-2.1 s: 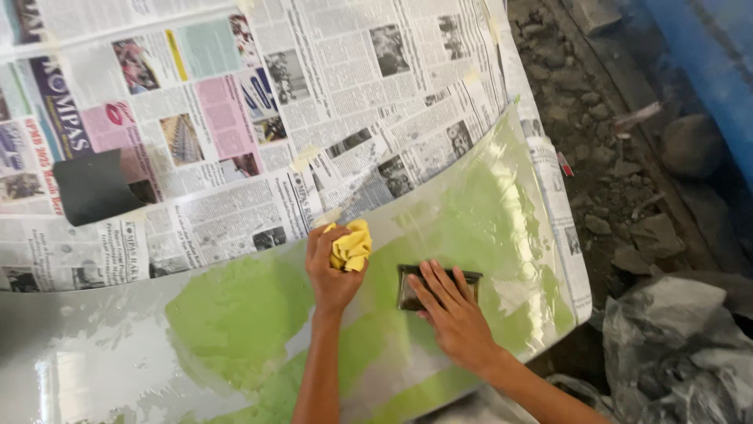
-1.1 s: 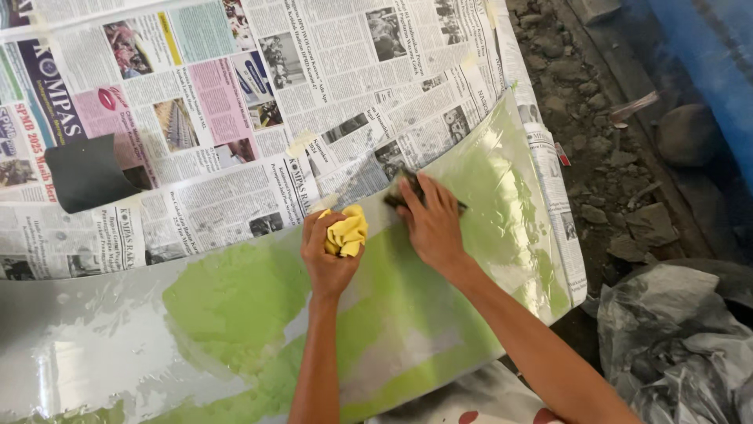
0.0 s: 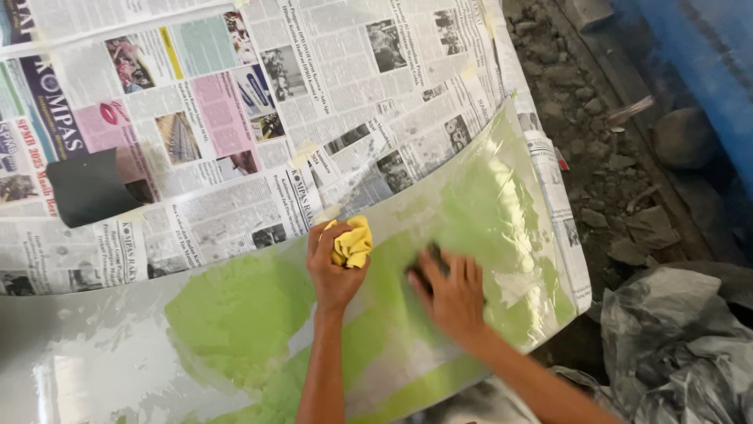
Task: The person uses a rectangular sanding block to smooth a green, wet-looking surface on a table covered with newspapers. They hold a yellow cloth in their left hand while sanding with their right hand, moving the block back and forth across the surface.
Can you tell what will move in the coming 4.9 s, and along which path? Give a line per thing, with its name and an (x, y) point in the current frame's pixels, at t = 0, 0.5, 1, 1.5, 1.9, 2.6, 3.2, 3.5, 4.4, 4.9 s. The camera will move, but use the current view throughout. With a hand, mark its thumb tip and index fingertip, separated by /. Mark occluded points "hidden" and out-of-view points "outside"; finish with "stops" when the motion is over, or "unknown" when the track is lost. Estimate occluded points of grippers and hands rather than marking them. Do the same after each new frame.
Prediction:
rectangular sanding block: (442, 278) (462, 210) (467, 192) (475, 278) (483, 262) (511, 201) (515, 260) (507, 229) (515, 267) (516, 239)
yellow cloth: (351, 244) (349, 247) (351, 244) (347, 241) (346, 248) (428, 250) (533, 219) (483, 191) (448, 214) (449, 216)
left hand: (363, 245)/(347, 226) (362, 252)/(348, 232) (360, 250)/(348, 230) (356, 250)/(345, 229) (353, 255)/(342, 234) (442, 281)/(435, 245) (544, 222)/(540, 210) (490, 208)/(487, 178) (453, 226)/(455, 207) (452, 228)/(454, 211)
right hand: (411, 276)/(423, 249) (436, 206)/(448, 198) (433, 178)/(470, 162) (439, 291)/(454, 259) (456, 278)/(465, 248) (485, 205)/(502, 185) (480, 236)/(494, 217) (471, 243)/(489, 221) (486, 261)/(506, 242) (490, 233)/(511, 215)

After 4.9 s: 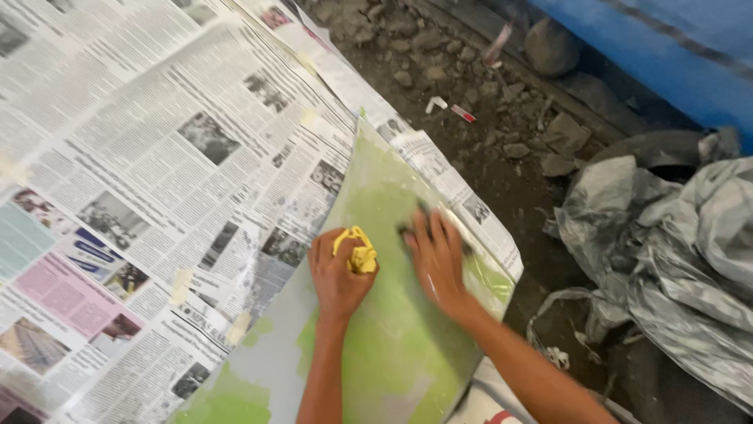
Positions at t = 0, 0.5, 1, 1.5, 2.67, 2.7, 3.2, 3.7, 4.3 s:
rectangular sanding block: (434, 233) (428, 213) (440, 239) (436, 260) (415, 245) (410, 230) (403, 200) (404, 187) (410, 250)
right hand: (409, 239)/(419, 214) (406, 223)/(417, 199) (419, 249)/(430, 221) (411, 272)/(420, 242) (391, 254)/(398, 225) (388, 240)/(394, 212) (379, 207)/(388, 180) (385, 201)/(390, 176) (386, 265)/(391, 233)

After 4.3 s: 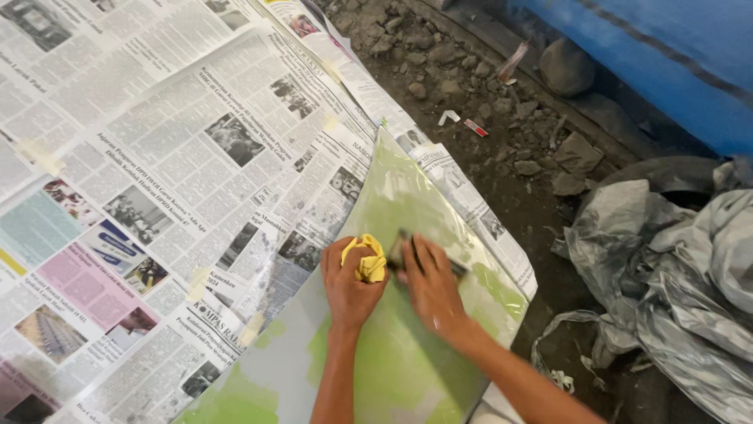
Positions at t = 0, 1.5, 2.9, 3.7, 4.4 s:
rectangular sanding block: (426, 259) (409, 239) (452, 265) (415, 279) (426, 305)
yellow cloth: (368, 259) (353, 255) (366, 256) (370, 258) (502, 261)
left hand: (379, 264)/(369, 251) (367, 260)/(353, 249) (377, 265)/(368, 251) (387, 266)/(371, 253) (384, 336)/(452, 270)
right hand: (401, 272)/(408, 241) (395, 252)/(390, 220) (429, 278)/(435, 248) (390, 289)/(398, 261) (484, 258)/(494, 239)

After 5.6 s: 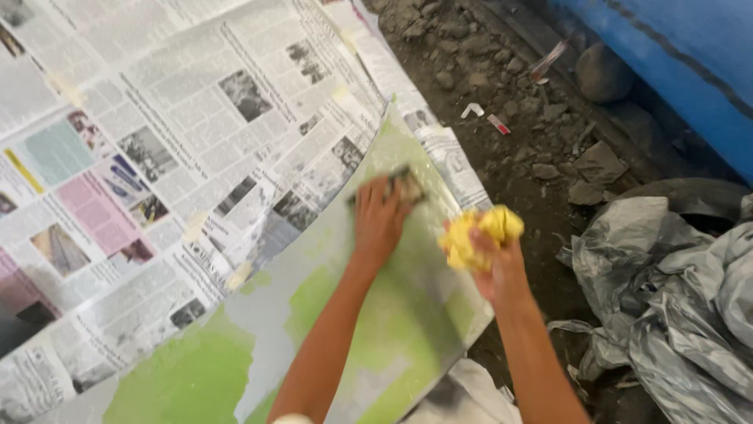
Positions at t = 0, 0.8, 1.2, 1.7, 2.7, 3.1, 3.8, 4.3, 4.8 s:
rectangular sanding block: (387, 194) (380, 207) (390, 237) (388, 189) (367, 211) (378, 276) (378, 250) (386, 261) (365, 206)
yellow cloth: (479, 236) (369, 145) (503, 216) (490, 256) (490, 245) stops
left hand: (409, 209)/(399, 183) (419, 230)/(409, 204) (410, 252)/(402, 223) (407, 203)/(399, 176) (390, 221)/(373, 194) (398, 279)/(385, 254) (401, 262)/(386, 238) (409, 274)/(391, 247) (386, 217)/(371, 193)
right hand: (470, 235)/(478, 219) (355, 172)/(366, 152) (476, 212)/(494, 201) (472, 244)/(487, 239) (473, 237)/(487, 229) stops

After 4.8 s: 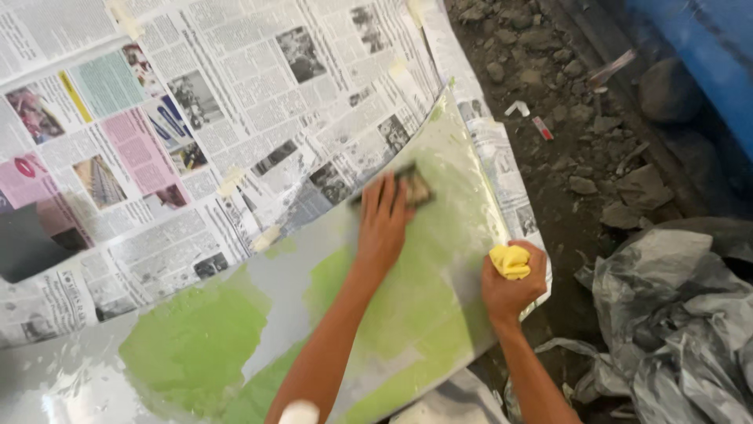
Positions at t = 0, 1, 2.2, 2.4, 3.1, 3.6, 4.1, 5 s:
rectangular sanding block: (392, 196) (396, 238) (437, 189) (460, 254) (464, 193) (431, 285) (432, 287) (481, 243)
yellow cloth: (509, 261) (514, 256) (483, 169) (481, 167) (549, 170) (390, 219) (414, 225) (415, 248)
left hand: (411, 211)/(400, 184) (409, 263)/(402, 233) (456, 207)/(457, 194) (471, 276)/(472, 248) (471, 211)/(476, 184) (440, 310)/(443, 287) (435, 275)/(428, 236) (420, 264)/(426, 240)
right hand: (494, 252)/(512, 246) (498, 248)/(516, 241) (444, 175)/(462, 166) (449, 179)/(463, 169) (506, 174)/(526, 168) (398, 251)/(386, 198) (431, 314)/(432, 283) (466, 256)/(477, 229)

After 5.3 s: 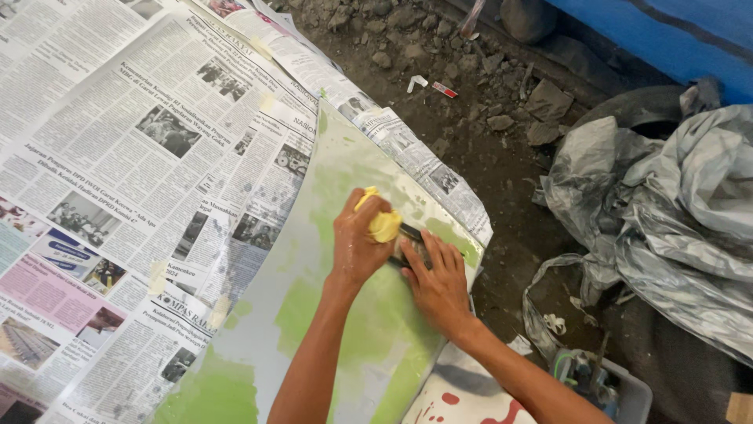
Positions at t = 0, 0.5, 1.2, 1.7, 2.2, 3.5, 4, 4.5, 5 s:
rectangular sanding block: (421, 252) (425, 254) (433, 281) (409, 260) (387, 211) (360, 296) (373, 328) (318, 304) (322, 292)
yellow cloth: (379, 218) (349, 206) (338, 203) (331, 204) (329, 198) (242, 285) (248, 298) (247, 296) (254, 294)
left hand: (395, 235)/(388, 214) (369, 217)/(359, 189) (354, 217)/(347, 187) (347, 212)/(338, 187) (346, 207)/(334, 182) (264, 283)/(239, 269) (272, 294)/(246, 284) (269, 293)/(244, 282) (275, 290)/(252, 285)
right hand: (405, 270)/(406, 240) (415, 269)/(414, 238) (420, 291)/(419, 259) (403, 284)/(395, 253) (381, 229)/(372, 205) (372, 316)/(344, 300) (381, 347)/(348, 335) (336, 323)/(303, 312) (328, 316)/(302, 307)

